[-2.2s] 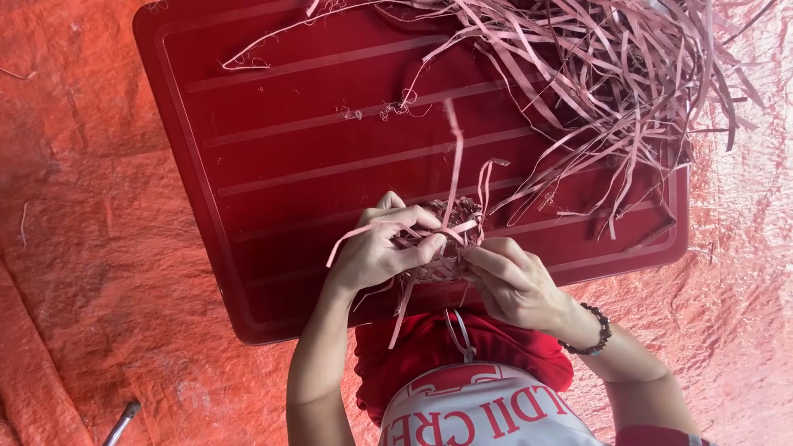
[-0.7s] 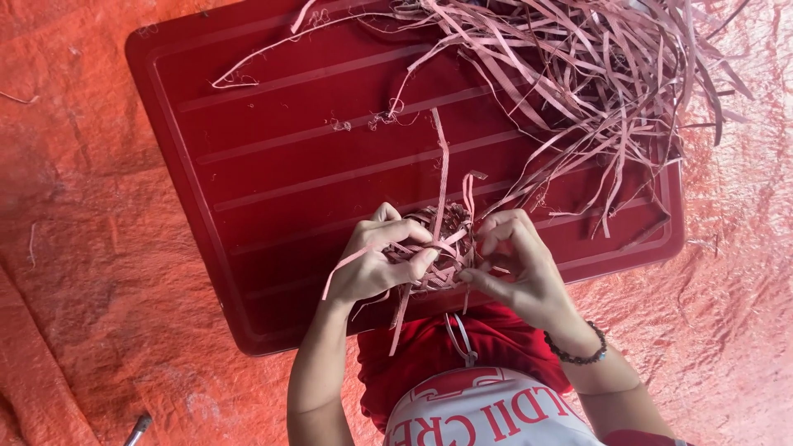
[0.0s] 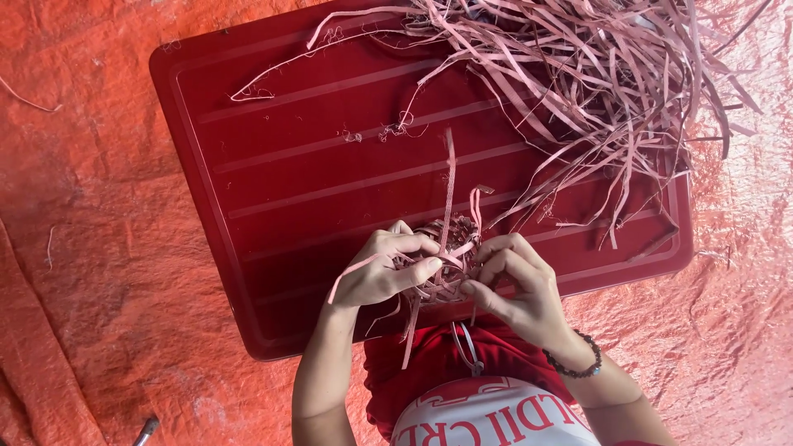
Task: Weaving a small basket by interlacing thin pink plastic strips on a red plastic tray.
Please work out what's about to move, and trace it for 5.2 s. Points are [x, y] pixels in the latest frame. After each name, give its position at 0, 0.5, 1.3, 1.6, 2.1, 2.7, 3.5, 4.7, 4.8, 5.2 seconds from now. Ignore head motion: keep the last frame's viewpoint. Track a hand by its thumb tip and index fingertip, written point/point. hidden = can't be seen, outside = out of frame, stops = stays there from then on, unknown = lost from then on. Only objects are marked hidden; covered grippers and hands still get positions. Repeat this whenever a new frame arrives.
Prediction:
small woven pink basket: [439, 258] [439, 262] [451, 258] [450, 263] [445, 265] [443, 275] stops
left hand: [438, 265]/[447, 263] [441, 279]/[442, 277] [441, 284]/[447, 264] [447, 286]/[448, 263] stops
right hand: [464, 283]/[480, 282] [471, 288]/[480, 274] [508, 252]/[512, 241] [484, 253]/[486, 236] [470, 255]/[464, 248] [465, 266]/[460, 264] [470, 271]/[474, 280] [457, 296]/[460, 272] [459, 301]/[455, 261] [493, 262]/[471, 257]

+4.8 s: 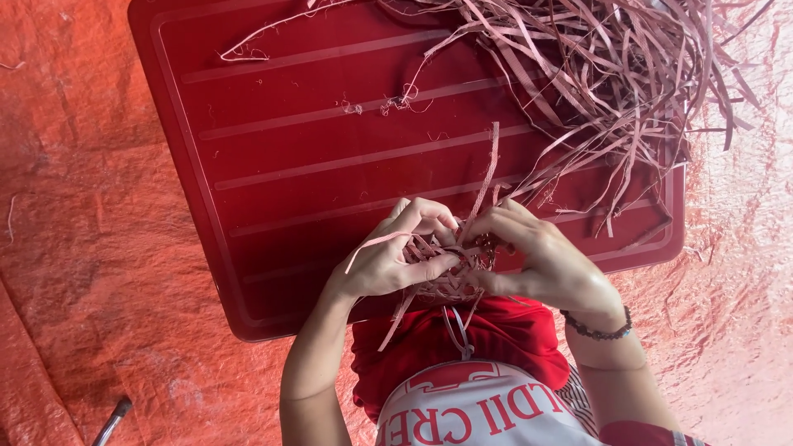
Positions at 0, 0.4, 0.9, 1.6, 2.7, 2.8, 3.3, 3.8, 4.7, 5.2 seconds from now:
small woven pink basket: [449, 259] [452, 259] [458, 256] [461, 252] [462, 256] [460, 256] [463, 261] [482, 226] [470, 232] [469, 230]
left hand: [454, 266]/[451, 229] [454, 266]/[453, 232] [453, 261]/[468, 270] [449, 258]/[466, 272] [450, 253]/[472, 265] [449, 253]/[471, 261] [450, 258]/[466, 240] [433, 264]/[448, 200] [418, 298]/[435, 256] [462, 246]/[465, 212]
right hand: [464, 282]/[462, 241] [501, 243]/[479, 237] [488, 238]/[477, 241] [493, 228]/[479, 232] [489, 235]/[478, 242] [500, 223]/[482, 231] [487, 251]/[479, 249] [517, 239]/[508, 233] [497, 233]/[488, 231] [496, 215]/[488, 214]

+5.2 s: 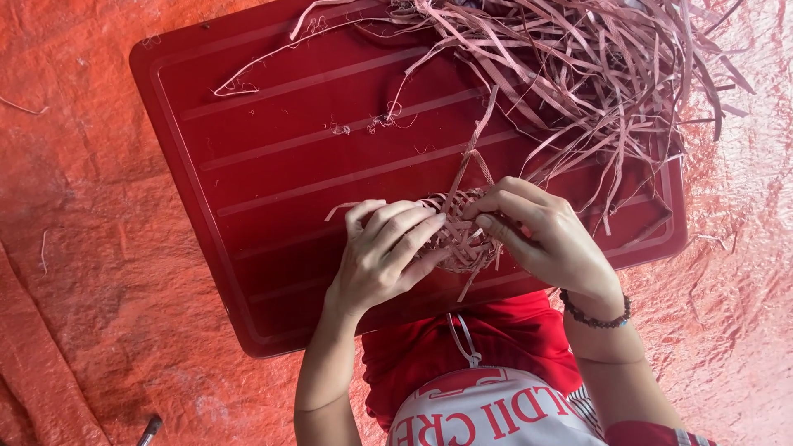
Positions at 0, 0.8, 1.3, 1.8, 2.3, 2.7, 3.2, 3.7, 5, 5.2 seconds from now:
small woven pink basket: [452, 233] [462, 236] [467, 239] [476, 233] [481, 226] [477, 227] [473, 228] [471, 223] [455, 241] [452, 243]
left hand: [449, 248]/[446, 216] [455, 262]/[446, 230] [466, 282]/[439, 217] [468, 276]/[453, 223] [467, 267]/[461, 227] [460, 279]/[450, 195] [458, 268]/[454, 202] [457, 269]/[448, 201] [456, 252]/[451, 244] [460, 254]/[453, 245]
right hand: [475, 216]/[469, 216] [476, 232]/[471, 229] [495, 213]/[481, 210] [503, 208]/[488, 205] [496, 246]/[489, 209] [481, 233]/[471, 200] [482, 237]/[487, 218] [509, 277]/[501, 261] [474, 228]/[470, 185] [456, 214]/[436, 208]

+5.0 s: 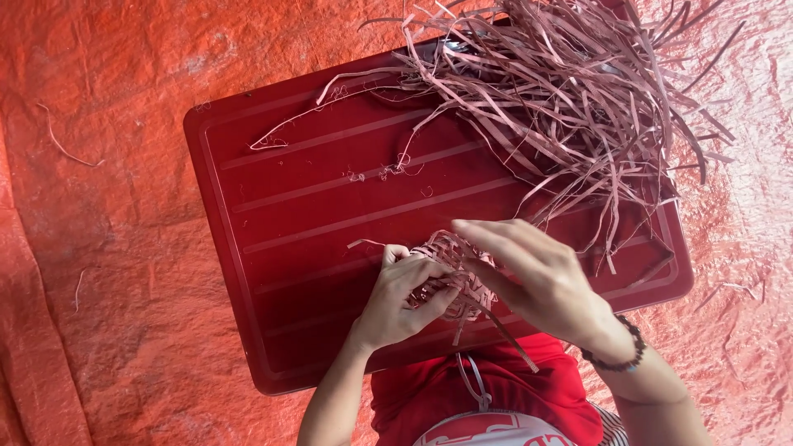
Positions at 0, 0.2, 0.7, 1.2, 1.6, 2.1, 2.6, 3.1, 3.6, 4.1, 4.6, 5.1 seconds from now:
right hand: [468, 266]/[460, 227] [451, 252]/[433, 247] [451, 252]/[435, 250] [451, 237]/[449, 222] [452, 247]/[429, 231] [465, 253]/[440, 250] [462, 244]/[446, 243] [471, 253]/[461, 253] [469, 257]/[458, 259] [474, 266]/[459, 277] [458, 303]/[458, 269] [456, 304]/[459, 265]

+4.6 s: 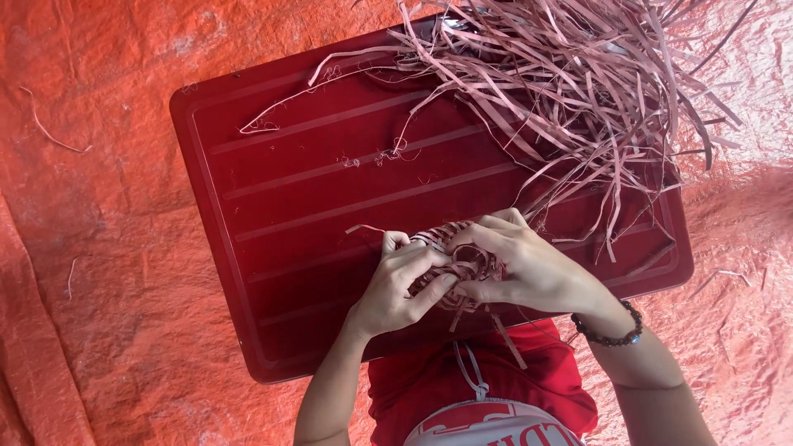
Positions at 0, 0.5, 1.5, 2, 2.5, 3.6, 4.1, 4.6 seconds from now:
small woven pink basket: [456, 266] [454, 266] [455, 266] [453, 268] [455, 267] [524, 253] [469, 256] [470, 243]
left hand: [456, 277]/[456, 269] [452, 272]/[453, 268] [452, 276]/[453, 267] [451, 277]/[449, 269] [452, 277]/[450, 270] [407, 292]/[389, 241] [428, 295]/[414, 212] [441, 296]/[409, 213]
right hand: [456, 290]/[456, 256] [454, 291]/[457, 251] [472, 253]/[457, 253] [480, 249]/[458, 245] [479, 261]/[462, 266] [509, 317]/[511, 319] [513, 310]/[530, 331] [481, 261]/[485, 265]

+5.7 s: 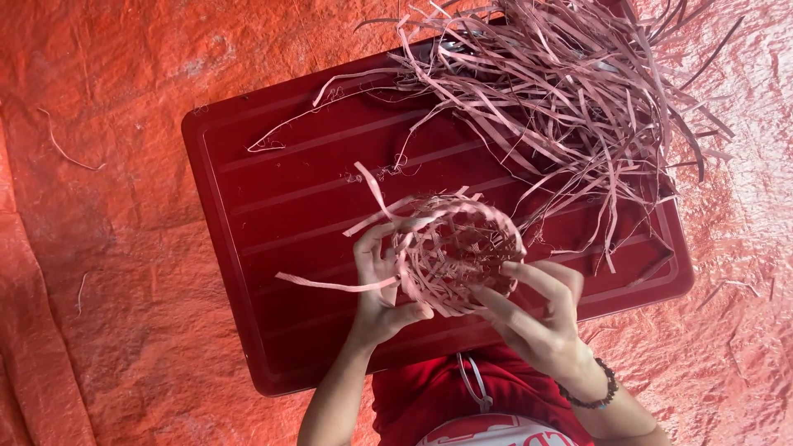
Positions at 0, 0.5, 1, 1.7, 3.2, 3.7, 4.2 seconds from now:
small woven pink basket: [458, 256] [499, 292] [450, 310] [445, 368] [457, 292] stops
left hand: [428, 311]/[391, 227] [386, 248]/[389, 227] [378, 286]/[419, 259] [428, 289]/[438, 288] [444, 313]/[438, 292] [445, 307]/[443, 287] [446, 306]/[451, 285]
right hand: [478, 306]/[478, 291] [564, 339]/[550, 324] [504, 319]/[494, 319] [459, 384]/[447, 314] [470, 267]/[473, 259] [456, 249]/[452, 223] [476, 237]/[462, 227]

